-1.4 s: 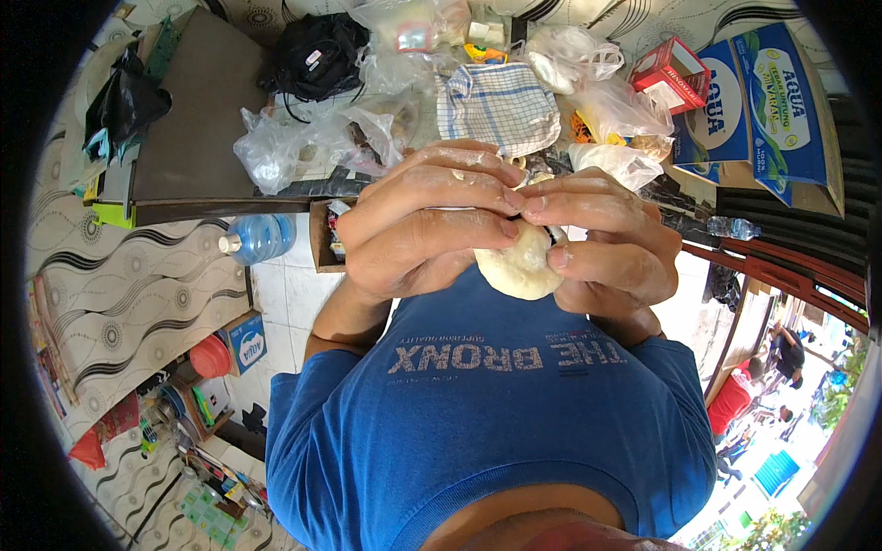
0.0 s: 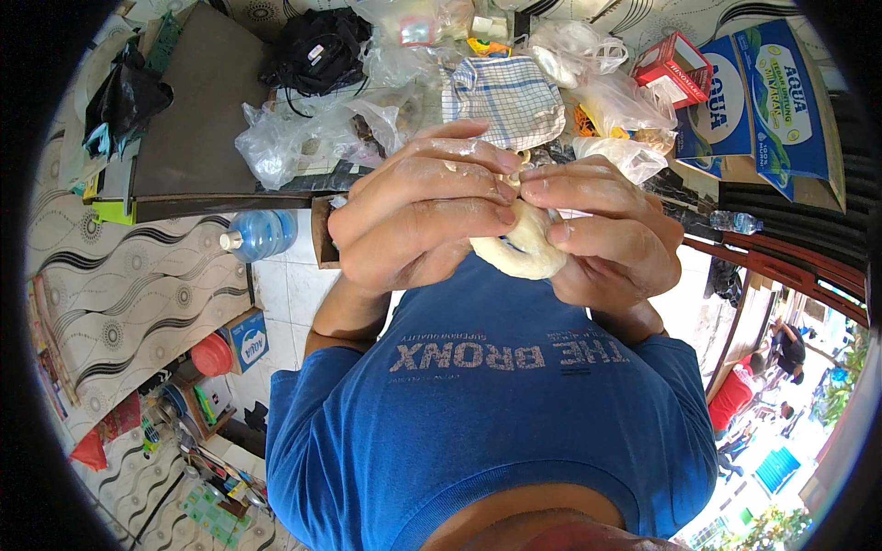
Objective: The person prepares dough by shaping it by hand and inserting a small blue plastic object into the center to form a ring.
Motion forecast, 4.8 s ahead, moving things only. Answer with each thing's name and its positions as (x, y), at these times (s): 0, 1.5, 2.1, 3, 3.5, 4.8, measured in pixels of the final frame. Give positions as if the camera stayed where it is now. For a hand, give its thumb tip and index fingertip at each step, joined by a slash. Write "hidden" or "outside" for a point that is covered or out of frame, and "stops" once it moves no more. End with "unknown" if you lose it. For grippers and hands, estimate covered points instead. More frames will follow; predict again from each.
pale dough ring: (518, 244) (511, 147) (496, 146) (462, 175) (460, 209) (468, 185)
small blue plastic cap: (511, 245) (510, 161) (498, 154) (463, 169) (464, 202) (578, 201)
left hand: (510, 236)/(510, 206) (496, 169)/(480, 122) (487, 158)/(478, 125) (465, 177)/(462, 153) (466, 211)/(469, 187) (469, 187)/(467, 176)
right hand: (516, 237)/(548, 228) (512, 181)/(538, 143) (505, 168)/(525, 145) (469, 189)/(471, 149) (477, 219)/(473, 189) (568, 203)/(567, 189)

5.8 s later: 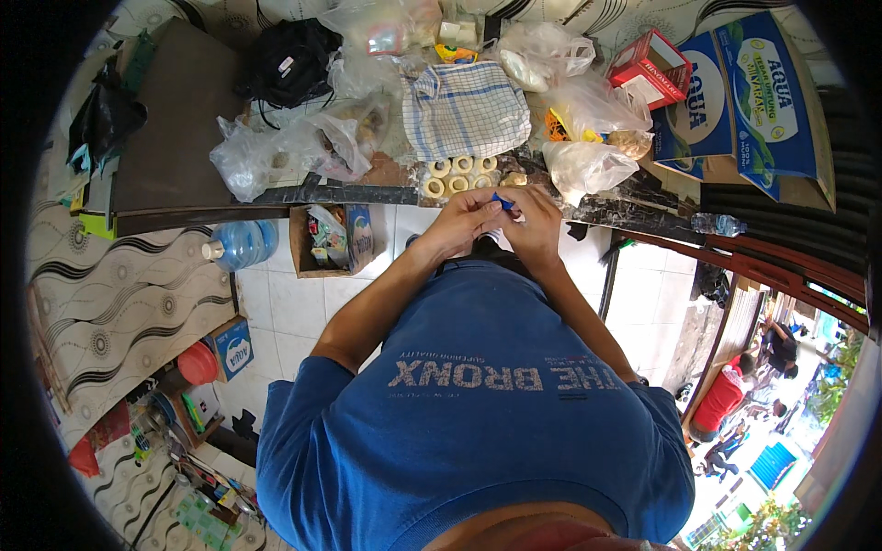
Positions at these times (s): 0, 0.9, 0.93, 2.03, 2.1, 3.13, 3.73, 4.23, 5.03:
small blue plastic cap: (502, 201) (488, 186) (475, 179) (390, 186) (390, 178) stops
pale lump of dough: (514, 179) (514, 179) (514, 179) (507, 189) (508, 189) (493, 181) (496, 187) (499, 198) (505, 206)
left hand: (495, 205)/(510, 196) (481, 193)/(488, 181) (475, 189)/(482, 178) (397, 189)/(390, 186) (398, 183)/(389, 176) (490, 193)/(491, 158) (495, 192)/(499, 173) (496, 207)/(500, 179) (494, 189)/(501, 188)
right hand: (500, 208)/(503, 192) (523, 195)/(529, 182) (527, 189)/(533, 176) (510, 190)/(515, 182) (513, 189)/(516, 184) (512, 181)/(506, 170) (504, 188)/(503, 177) (506, 206)/(507, 188) (504, 214)/(503, 190)

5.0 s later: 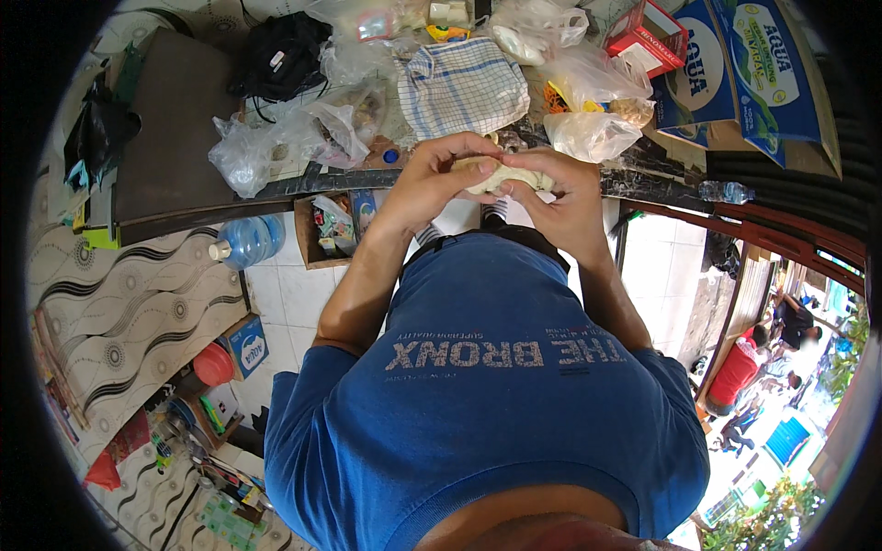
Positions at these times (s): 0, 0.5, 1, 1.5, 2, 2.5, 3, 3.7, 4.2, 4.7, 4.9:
pale lump of dough: (507, 175) (518, 179) (545, 167) (548, 180) (567, 179) (563, 169) (543, 166) (525, 170) (526, 173) (553, 183) (554, 185)
small pale piece of dough: hidden hidden (461, 171) (470, 165) (499, 155) (506, 158) (513, 161) hidden hidden (510, 166) (512, 165)
left hand: (495, 160)/(502, 159) (502, 177)/(502, 193) (468, 142)/(470, 170) (458, 125)/(463, 155) (503, 151)/(510, 142) (516, 167)/(520, 151) (485, 164)/(483, 155) (512, 174)/(512, 163) (516, 166)/(516, 169) (507, 167)/(504, 171) (509, 163)/(508, 165)
right hand: (507, 184)/(504, 159) (510, 184)/(505, 167) (548, 153)/(535, 149) (549, 164)/(541, 157) (570, 164)/(561, 158) (573, 165)/(557, 154) (539, 157)/(530, 153) (518, 171)/(514, 162) (528, 172)/(524, 167) (555, 178)/(549, 176) (554, 180)/(549, 179)

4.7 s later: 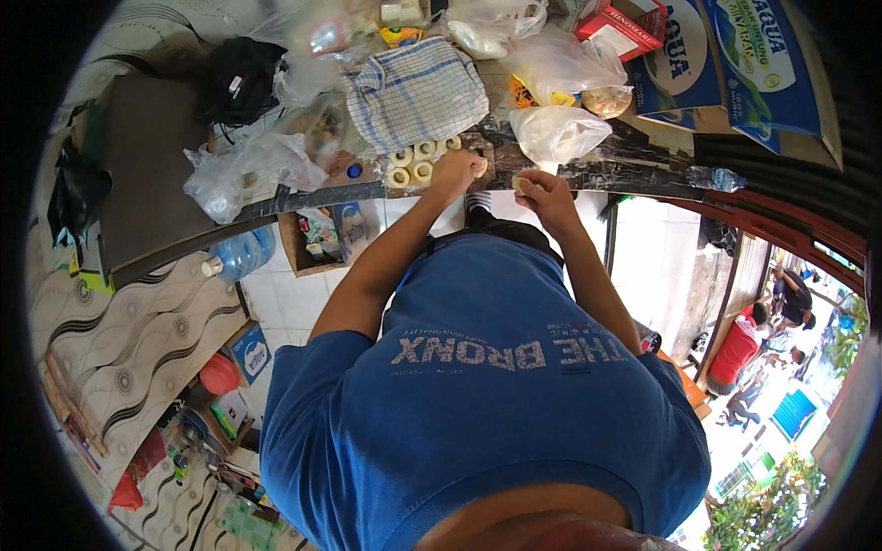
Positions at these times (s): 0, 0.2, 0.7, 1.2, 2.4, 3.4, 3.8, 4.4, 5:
pale lump of dough: (521, 185) (522, 187) (506, 174) (437, 172) (360, 218) (384, 224) (386, 215) (348, 258) (303, 313)
left hand: (476, 168)/(473, 172) (478, 164)/(477, 165) (473, 166)/(479, 152) (440, 188)/(421, 156) (305, 227)/(363, 167) (343, 198)/(394, 159) (329, 212)/(384, 136) (321, 328)/(308, 205) (291, 401)/(251, 295)
right hand: (522, 181)/(517, 178) (522, 183)/(518, 181) (502, 159)/(498, 160) (451, 133)/(428, 155) (376, 213)/(373, 197) (401, 213)/(399, 205) (399, 222)/(393, 206) (377, 242)/(369, 233) (333, 279)/(319, 274)

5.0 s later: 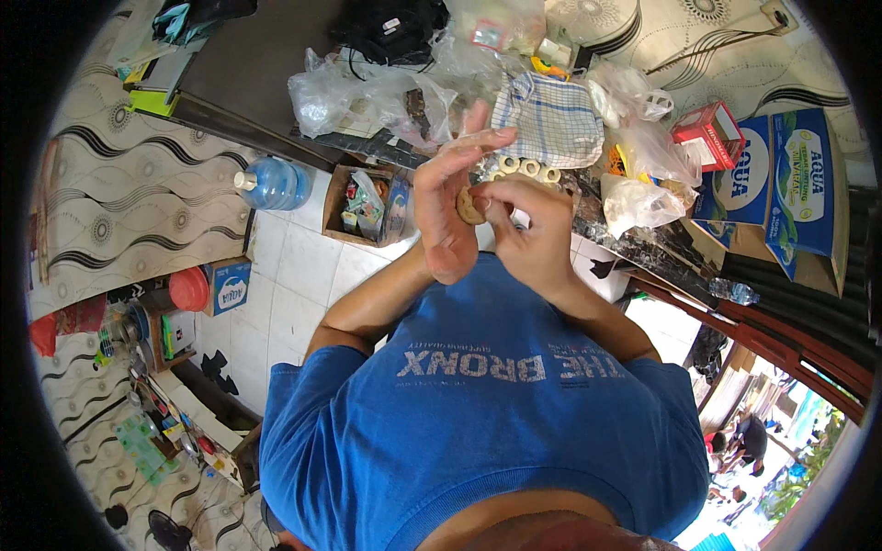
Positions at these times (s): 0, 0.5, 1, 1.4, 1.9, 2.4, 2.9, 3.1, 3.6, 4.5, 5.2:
pale lump of dough: (469, 205) (422, 208) (445, 192) (465, 179) (491, 165) (481, 180) (481, 166) (492, 165) (502, 173) (493, 170) (486, 165)
left hand: (415, 281)/(466, 146) (338, 275)/(427, 124) (409, 293)/(459, 156) (421, 287)/(453, 136) (436, 289)/(453, 129) (415, 285)/(422, 125) (373, 108)/(452, 43) (409, 94)/(498, 50) (406, 104)/(511, 48) (391, 111)/(464, 55) (437, 228)/(459, 94)
right hand: (486, 202)/(480, 189) (438, 206)/(440, 198) (444, 204)/(442, 190) (477, 184)/(473, 171) (496, 169)/(493, 163) (492, 191)/(494, 179) (499, 184)/(499, 166) (511, 171)/(508, 161) (509, 177)/(516, 172) (507, 180)/(503, 171) (499, 188)/(503, 174)

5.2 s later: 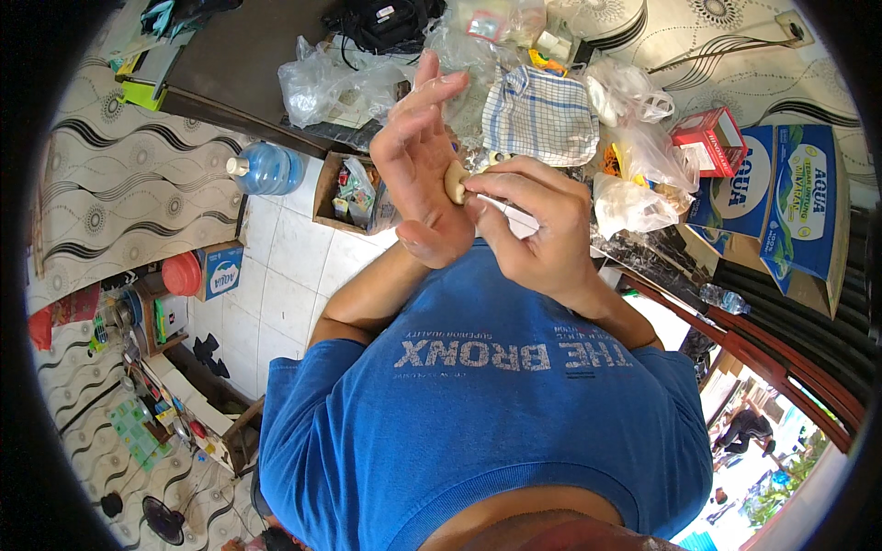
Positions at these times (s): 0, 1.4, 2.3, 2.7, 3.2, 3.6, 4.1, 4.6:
pale lump of dough: (456, 182) (481, 219) (478, 211) (483, 210) (486, 215) (483, 222) (478, 208) (467, 201)
left hand: (398, 253)/(426, 109) (355, 303)/(453, 113) (393, 282)/(489, 96) (395, 305)/(488, 123) (436, 323)/(500, 182) (425, 340)/(465, 203) (376, 219)/(504, 108) (432, 294)/(477, 147)
right hand: (474, 202)/(478, 187) (484, 215)/(493, 200) (493, 210)/(496, 200) (491, 204)/(496, 198) (493, 214)/(494, 208) (488, 217)/(492, 199) (491, 214)/(496, 203) (472, 225)/(480, 205)

